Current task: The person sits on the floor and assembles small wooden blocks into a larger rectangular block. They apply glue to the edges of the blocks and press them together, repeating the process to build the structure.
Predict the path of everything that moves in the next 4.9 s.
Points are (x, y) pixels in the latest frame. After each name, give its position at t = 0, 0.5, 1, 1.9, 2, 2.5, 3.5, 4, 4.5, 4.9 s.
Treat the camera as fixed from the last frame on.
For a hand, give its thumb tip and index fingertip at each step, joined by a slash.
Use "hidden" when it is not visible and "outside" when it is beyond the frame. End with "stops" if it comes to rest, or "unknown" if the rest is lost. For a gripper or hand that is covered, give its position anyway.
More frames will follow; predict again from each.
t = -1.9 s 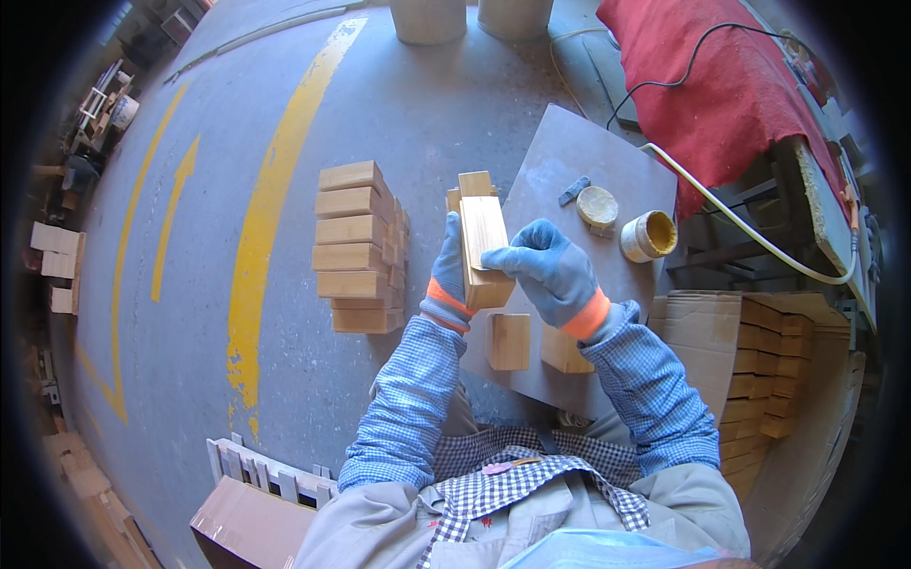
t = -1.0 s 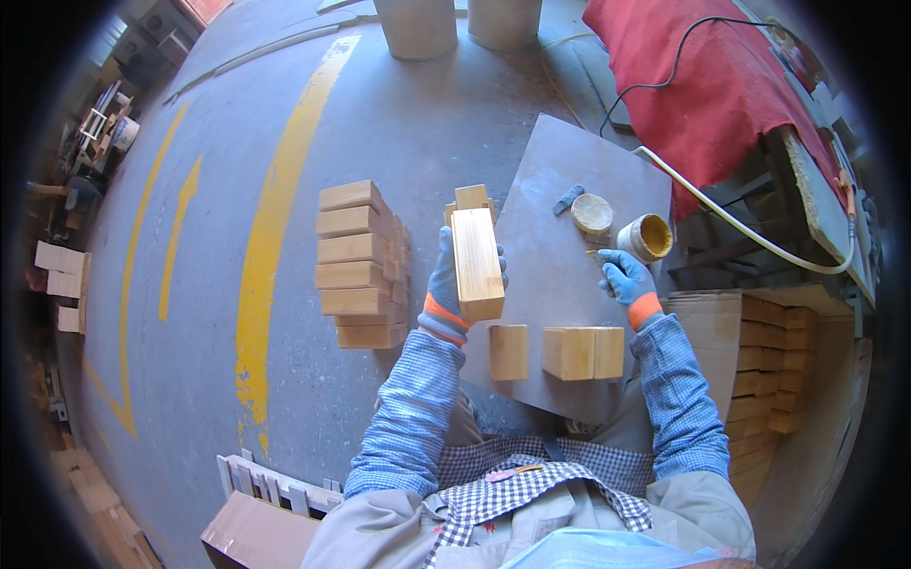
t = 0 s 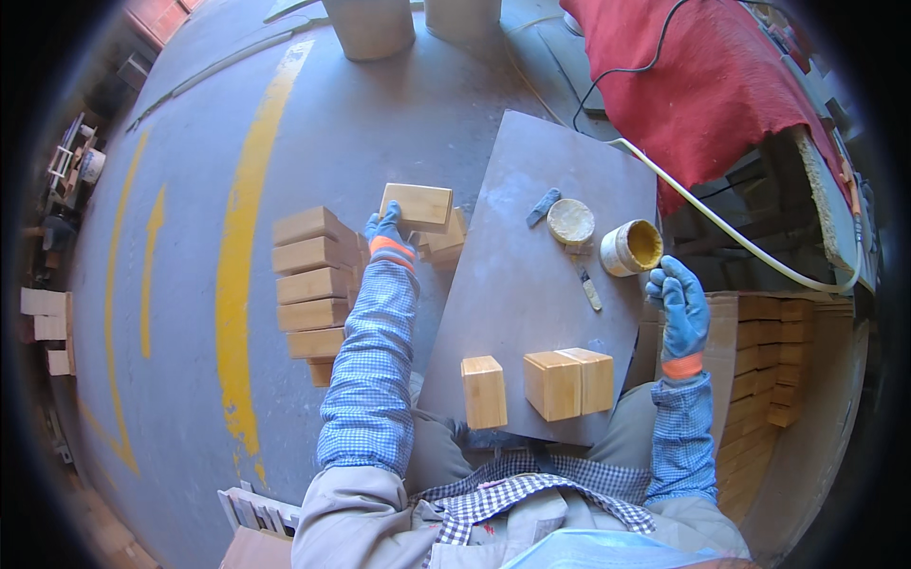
wooden block: (417, 206) (437, 215) stops
wooden block: (484, 391) (484, 391) (484, 391) (473, 373) (471, 376) (460, 390) (464, 423) (464, 427) (472, 412) (474, 413)
wooden block: (552, 384) (552, 384) (552, 384) (506, 353) (504, 356) (490, 366) (497, 395) (499, 400) (505, 391) (505, 391)
wooden block: (589, 380) (589, 380) (587, 376) (542, 342) (540, 345) (526, 352) (534, 381) (536, 389) (542, 382) (539, 381)
left hand: (392, 202)/(382, 210) (418, 214)/(414, 230) (447, 362)/(449, 347) (442, 340)/(459, 329) (440, 343)/(456, 331) (423, 359)/(438, 344) (438, 407)/(438, 374) (437, 414)/(437, 387) (450, 402)/(451, 385) (467, 397)/(457, 376)
right hand: (668, 281)/(666, 259) (653, 302)/(648, 287) (594, 369)/(588, 353) (548, 321)/(544, 319) (545, 323)/(542, 320) (538, 334)/(529, 327) (540, 359)/(535, 336) (545, 370)/(542, 352) (548, 369)/(546, 349) (536, 368)/(528, 349)

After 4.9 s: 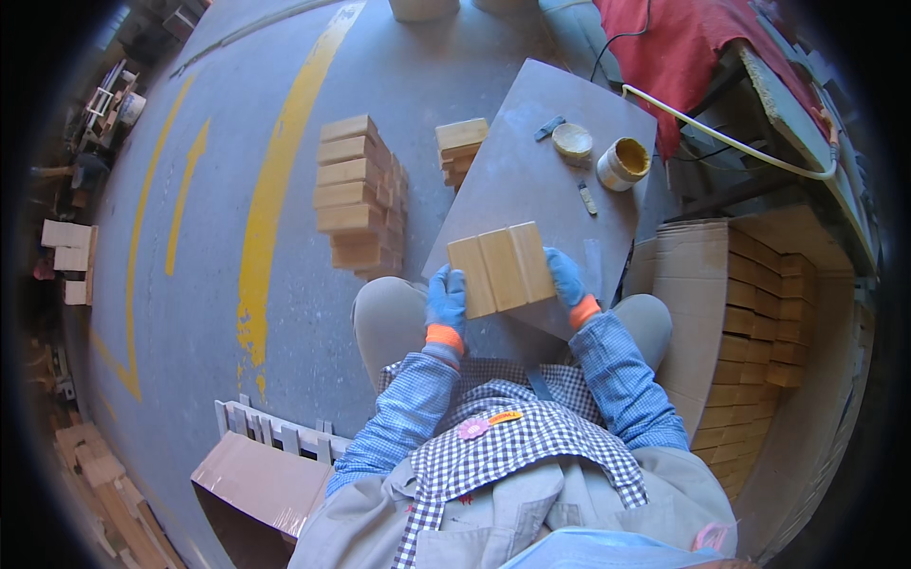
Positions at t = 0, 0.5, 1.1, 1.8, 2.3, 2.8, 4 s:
wooden block: (471, 277) (453, 248) (456, 247) (457, 248) (462, 258) stops
wooden block: (503, 269) (490, 243) (493, 242) (495, 243) (497, 250) stops
wooden block: (534, 262) (525, 233) (527, 233) (528, 234) (530, 242) stops
left hand: (468, 278)/(462, 264) (481, 272)/(442, 237) (477, 263)/(437, 241) (485, 273)/(442, 247) (432, 259)/(440, 252) (485, 294)/(454, 269) (481, 296)/(453, 274)
right hand: (534, 261)/(529, 249) (515, 270)/(535, 223) (515, 267)/(533, 224) (515, 267)/(532, 225) (538, 231)/(535, 230) (525, 280)/(538, 233) (521, 281)/(541, 237)

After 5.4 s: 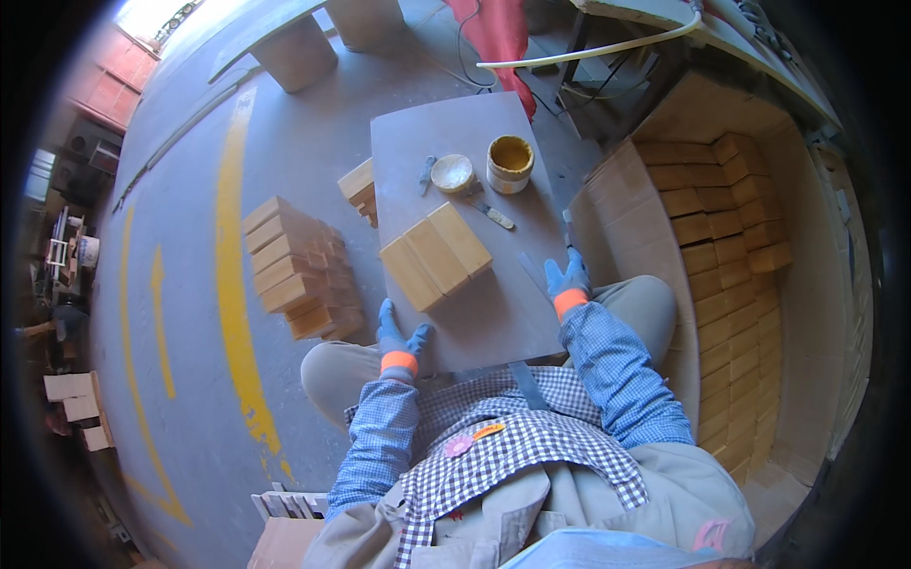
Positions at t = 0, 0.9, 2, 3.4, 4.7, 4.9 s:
wooden block: (411, 273) (399, 240) (480, 301) (499, 310) (497, 320) (494, 319)
gray sandpaper strip: (532, 272) (532, 272) (545, 323) (535, 355) hidden hidden
left hand: (426, 326)/(384, 299) (421, 247)/(379, 240) (499, 328)/(475, 311) (489, 290)/(479, 271) (485, 287)/(478, 278) (486, 289)/(479, 279)
right hand: (547, 262)/(570, 247) (537, 276)/(554, 245) (543, 304)/(535, 309) (524, 321)/(530, 328) (506, 285)/(512, 290) (518, 315)/(525, 320)

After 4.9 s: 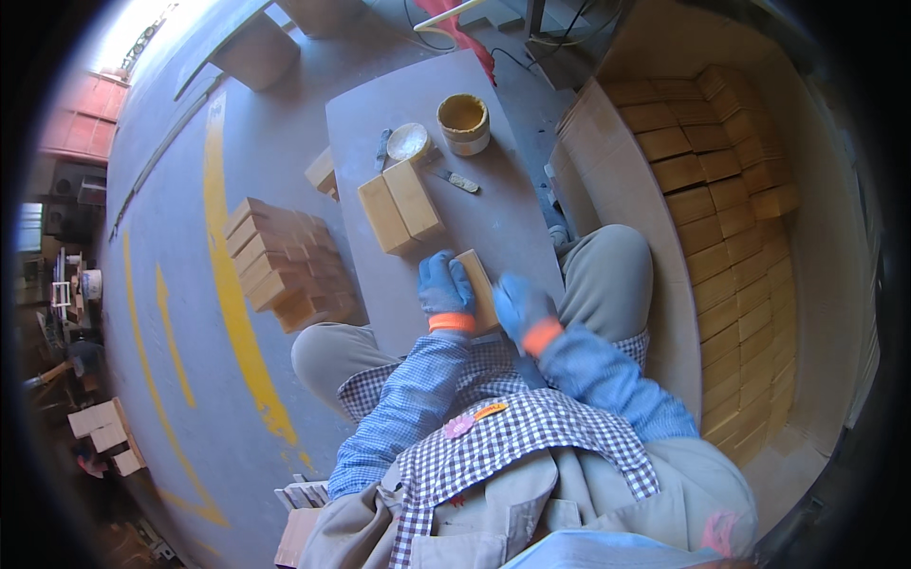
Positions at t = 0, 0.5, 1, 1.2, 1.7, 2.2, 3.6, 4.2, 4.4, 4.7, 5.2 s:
gray sandpaper strip: hidden (521, 345) (504, 308) (508, 312) (517, 344) hidden (497, 286) (510, 346) (496, 307) (515, 339) hidden
left hand: (456, 262)/(448, 253) (452, 262)/(444, 253) (450, 262)/(443, 253) (450, 261)/(443, 253) (446, 258)/(439, 251) (447, 258)/(440, 251) (456, 273)/(450, 265) (453, 272)/(442, 258) (449, 289)/(423, 264) (453, 272)/(443, 248) (452, 271)/(443, 253)
right hand: (493, 285)/(503, 289) (494, 303)/(501, 310) (478, 263)/(485, 272) (481, 270)/(487, 279) (509, 305)/(515, 312) (487, 272)/(493, 274) (479, 259)/(485, 269) (488, 308)/(496, 316) (484, 277)/(489, 286) (497, 303)/(503, 309) (478, 272)/(485, 275)

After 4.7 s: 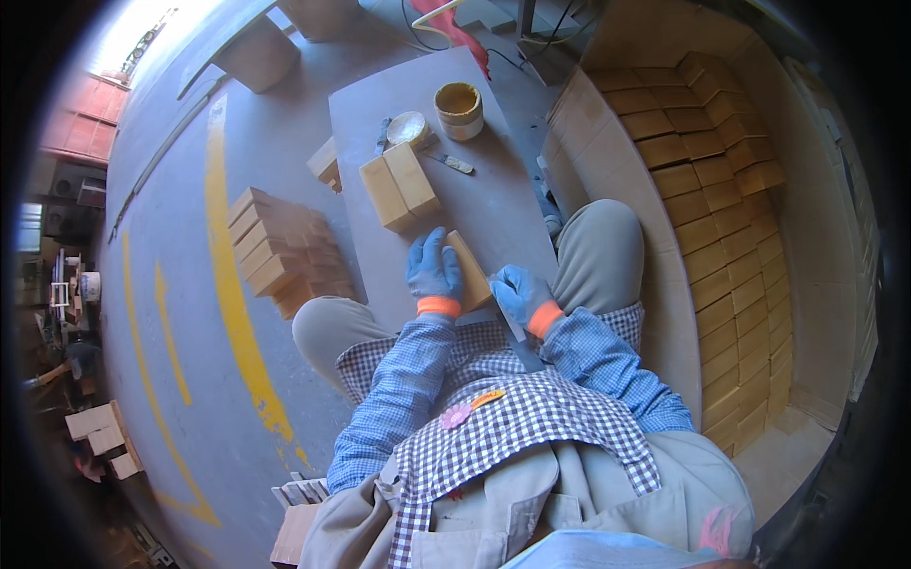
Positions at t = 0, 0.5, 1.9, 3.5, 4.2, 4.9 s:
wooden block: (464, 270) (464, 272) (444, 271) (454, 270) (462, 271) (320, 356)
gray sandpaper strip: (511, 316) hidden (498, 282) (502, 314) (515, 314) (512, 269)
left hand: (450, 250)/(439, 228) (448, 250)/(440, 233) (431, 277)/(404, 260) (452, 256)/(445, 247) (468, 285)/(448, 261) (328, 367)/(310, 354)
right hand: (493, 280)/(499, 288) (474, 251)/(480, 254) (483, 255)/(488, 264) (477, 263)/(485, 274) (504, 275)/(501, 280) (499, 234)/(502, 240)

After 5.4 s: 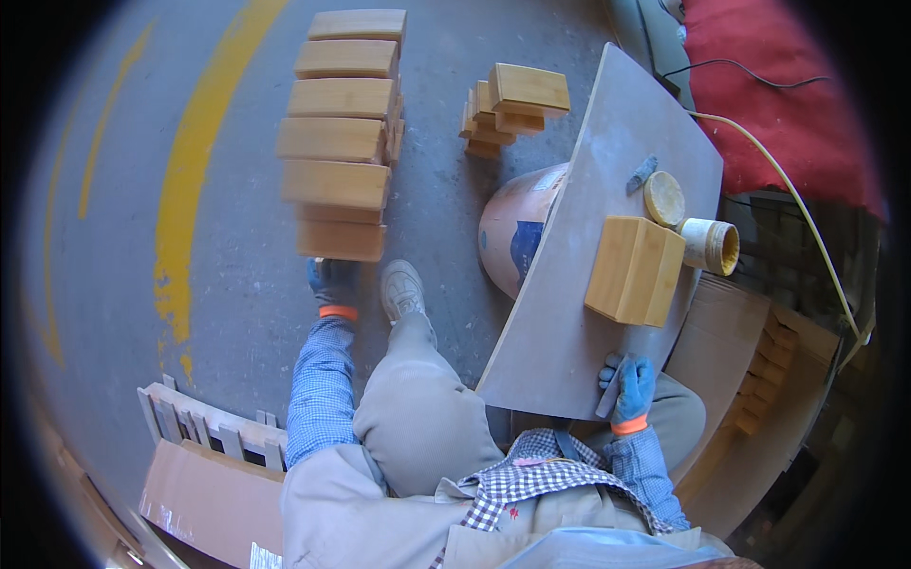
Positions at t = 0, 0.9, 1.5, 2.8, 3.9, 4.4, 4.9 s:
wooden block: (659, 276) (642, 265) (592, 333) hidden (602, 357) (606, 369) (605, 369)
gray sandpaper strip: (611, 390) (602, 409) (609, 389) hidden (567, 400) (580, 379) hidden
left hand: (344, 260)/(344, 253) (660, 283)/(667, 228) (615, 330)/(630, 305) unknown
right hand: (626, 360)/(622, 367) (624, 380)/(611, 383) (626, 371)/(619, 369) (605, 329)/(601, 331) (576, 358)/(573, 365) (593, 351)/(588, 355) (618, 334)/(616, 333)

